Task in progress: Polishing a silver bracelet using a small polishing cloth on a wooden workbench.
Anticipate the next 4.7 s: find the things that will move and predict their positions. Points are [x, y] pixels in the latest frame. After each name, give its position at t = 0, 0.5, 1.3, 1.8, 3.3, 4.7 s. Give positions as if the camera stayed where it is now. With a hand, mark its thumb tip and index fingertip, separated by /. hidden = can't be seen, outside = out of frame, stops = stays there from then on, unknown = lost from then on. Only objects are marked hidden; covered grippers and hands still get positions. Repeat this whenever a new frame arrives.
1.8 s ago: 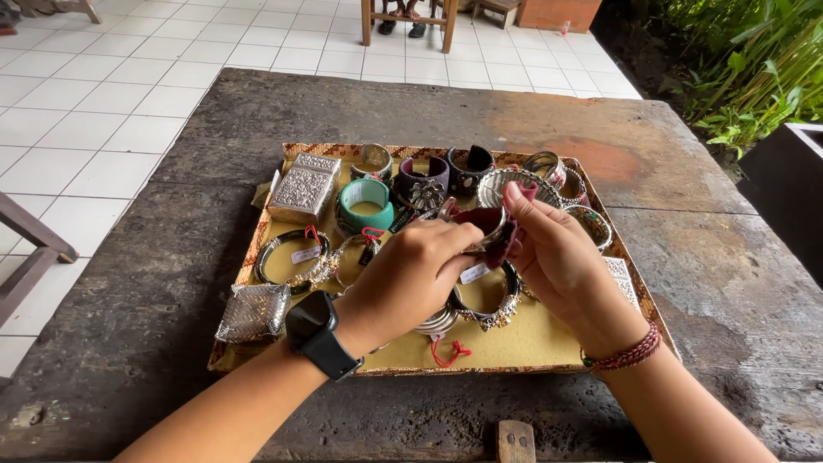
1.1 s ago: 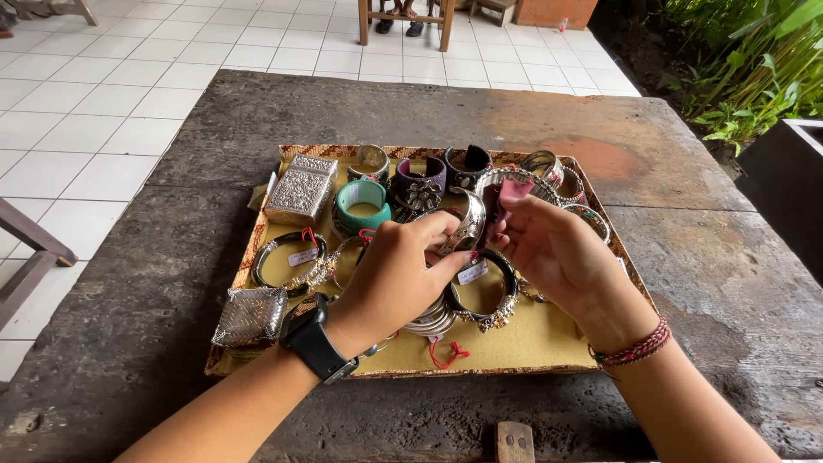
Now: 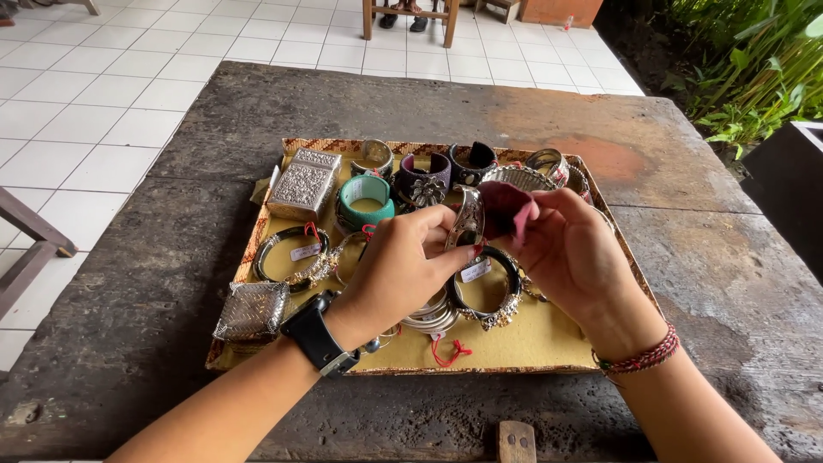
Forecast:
silver cuff bracelet: [467, 221] [468, 216] [477, 244] [486, 242] [490, 215] [519, 255]
maroon polishing cloth: [507, 210] [476, 226] [484, 231] [481, 222] [485, 216] [498, 230]
left hand: [478, 250]/[470, 242] [480, 252]/[482, 244] [477, 272]/[489, 259] [470, 259]/[491, 251] [461, 248]/[483, 248] [480, 271]/[502, 272]
right hand: [541, 192]/[532, 208] [471, 223]/[471, 227] [489, 193]/[476, 225] [504, 193]/[484, 224] [501, 218]/[491, 228] [522, 181]/[502, 202]

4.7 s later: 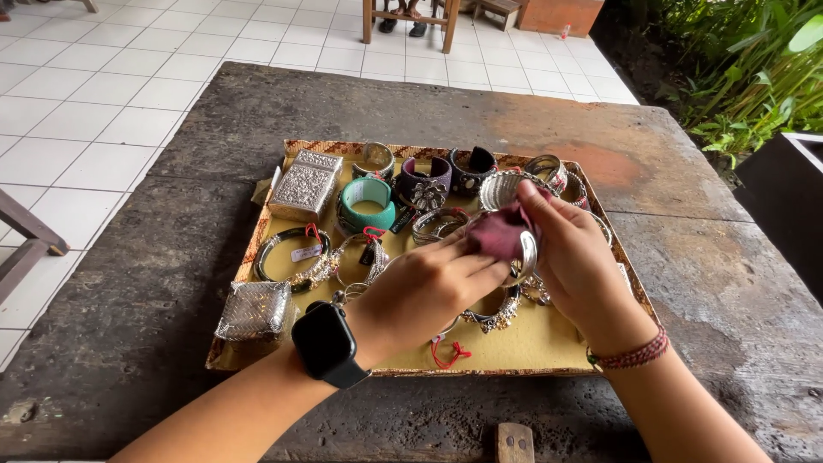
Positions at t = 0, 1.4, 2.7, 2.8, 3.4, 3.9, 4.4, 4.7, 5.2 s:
silver cuff bracelet: [519, 257] [467, 217] [471, 213] [474, 208] [478, 240] [472, 211] [474, 214] [472, 216] [477, 221]
maroon polishing cloth: [499, 233] [514, 204] [480, 234] [485, 233] [493, 233] [483, 230] [480, 239] [485, 240] [490, 236]
left hand: [481, 273]/[502, 274] [492, 244]/[495, 223] [470, 261]/[472, 271] [486, 254]/[492, 261] [481, 270]/[483, 274] [475, 260]/[472, 266] [478, 260]/[475, 274] [468, 260]/[472, 274] [484, 262]/[492, 262]
right hand: [523, 185]/[503, 205] [524, 208]/[515, 177] [487, 219]/[485, 242] [488, 220]/[484, 246] [500, 214]/[502, 245] [466, 240]/[471, 243] [477, 237]/[482, 242] [494, 225]/[497, 247] [482, 238]/[484, 243]

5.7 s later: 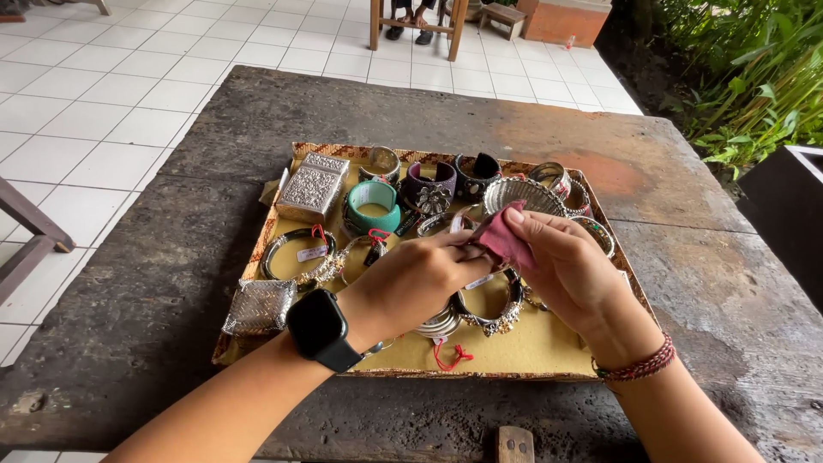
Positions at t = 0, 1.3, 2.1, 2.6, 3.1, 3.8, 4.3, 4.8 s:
silver cuff bracelet: [478, 240] [499, 225] [486, 210] [485, 221] [484, 216] [482, 226] [489, 223] [481, 218]
maroon polishing cloth: [504, 237] [526, 203] [539, 219] [526, 234] [509, 238] [487, 248] [494, 257] [478, 258]
left hand: [470, 263]/[494, 265] [489, 266]/[504, 258] [495, 244]/[499, 233] [492, 248]/[491, 248] [485, 252]/[487, 257] [479, 268]/[485, 280] [477, 267]/[490, 268] [467, 259]/[481, 259]
right hand: [510, 207]/[501, 237] [541, 195]/[522, 202] [568, 172]/[536, 203] [543, 234]/[519, 232] [498, 232]/[491, 238] [501, 234]/[500, 246] [494, 244]/[497, 254] [486, 235]/[488, 239]

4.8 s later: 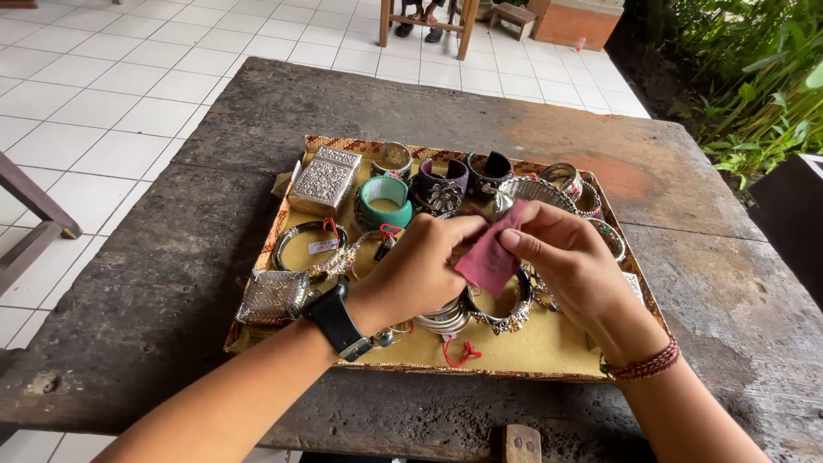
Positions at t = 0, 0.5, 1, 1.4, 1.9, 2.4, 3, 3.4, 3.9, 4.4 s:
silver cuff bracelet: [496, 216] [502, 220] [506, 231] [503, 230] [499, 240] [506, 230] [503, 237] [498, 228] [488, 214] [482, 214]
maroon polishing cloth: [492, 256] [504, 252] [513, 261] [518, 251] [519, 262] [516, 257] [528, 259] [523, 246] [520, 224] [507, 225]
left hand: [481, 256]/[495, 257] [485, 267]/[502, 262] [482, 262]/[495, 270] [483, 266]/[491, 272] [467, 266]/[479, 270] [495, 266]/[502, 275] [539, 269]/[539, 270] [525, 235]/[531, 244] [503, 217]/[514, 219] [501, 214]/[513, 226]
right hand: [501, 233]/[503, 237] [508, 233]/[508, 245] [524, 227]/[518, 247] [523, 223]/[514, 234] [519, 224]/[514, 251] [531, 226]/[530, 235] [516, 232]/[518, 254] [514, 230]/[509, 235] [478, 250]/[491, 229] [465, 262]/[485, 230]

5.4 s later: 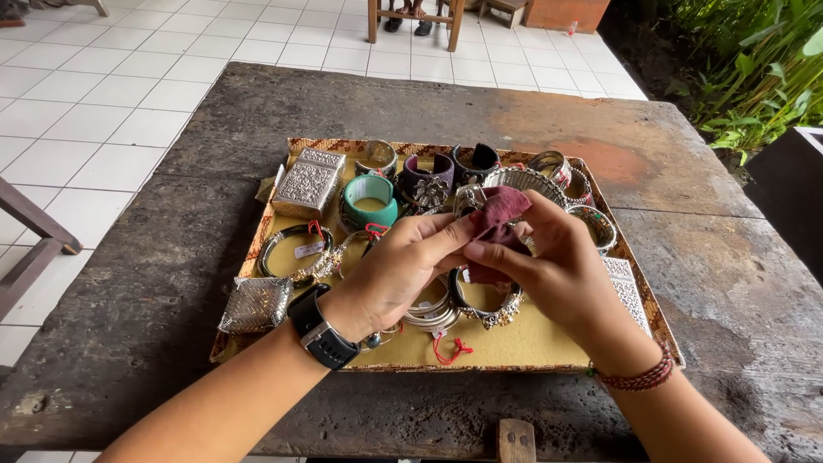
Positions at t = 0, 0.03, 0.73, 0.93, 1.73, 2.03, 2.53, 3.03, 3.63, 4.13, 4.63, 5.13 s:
silver cuff bracelet: [469, 211] [468, 212] [467, 220] [452, 214] [473, 216] [472, 207] [487, 223] [484, 215] [495, 231] [485, 240] [494, 221] [482, 231]
maroon polishing cloth: [499, 224] [498, 224] [503, 210] [508, 197] [503, 209] [503, 211] [504, 229] [514, 226] [517, 242] [501, 246] [518, 239] [506, 244]
left hand: [486, 212]/[504, 234] [487, 212]/[504, 233] [480, 216]/[496, 226] [466, 200]/[477, 202] [487, 247]/[487, 249] [492, 238]/[489, 244] [475, 261]/[488, 270] [507, 251]/[504, 261] [492, 272]/[493, 273] [470, 251]/[484, 256] [488, 264]/[500, 257] [475, 245]/[480, 246]
right hand: [452, 259]/[468, 225] [454, 258]/[468, 225] [486, 239]/[495, 232] [522, 195]/[507, 202] [529, 203]/[498, 204] [496, 235]/[485, 215] [508, 224]/[498, 230] [497, 230]/[497, 233] [512, 226]/[496, 234] [507, 213]/[492, 244] [500, 246]/[505, 249] [521, 217]/[511, 237]

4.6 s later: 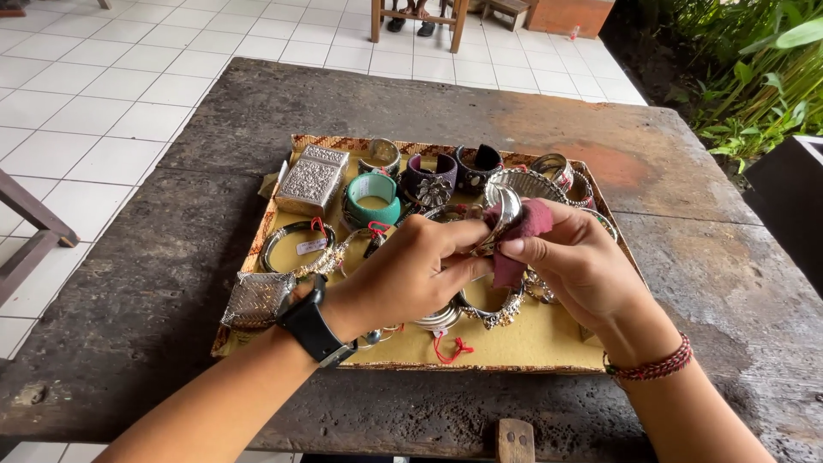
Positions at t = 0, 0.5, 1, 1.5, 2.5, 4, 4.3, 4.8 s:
maroon polishing cloth: [521, 238] [509, 243] [524, 213] [495, 241] [503, 260] [501, 245] [504, 233] [499, 238]
left hand: [490, 263]/[503, 255] [477, 244]/[483, 245] [491, 253]/[494, 221] [478, 257]/[475, 257] [496, 267]/[498, 271] [483, 266]/[493, 254] [489, 252]/[498, 256] [486, 257]/[497, 260]
right hand: [503, 245]/[508, 248] [524, 217]/[513, 237] [505, 239]/[491, 208] [462, 237]/[469, 245] [499, 219]/[504, 253] [506, 219]/[499, 242] [513, 218]/[493, 225] [514, 212]/[497, 238]

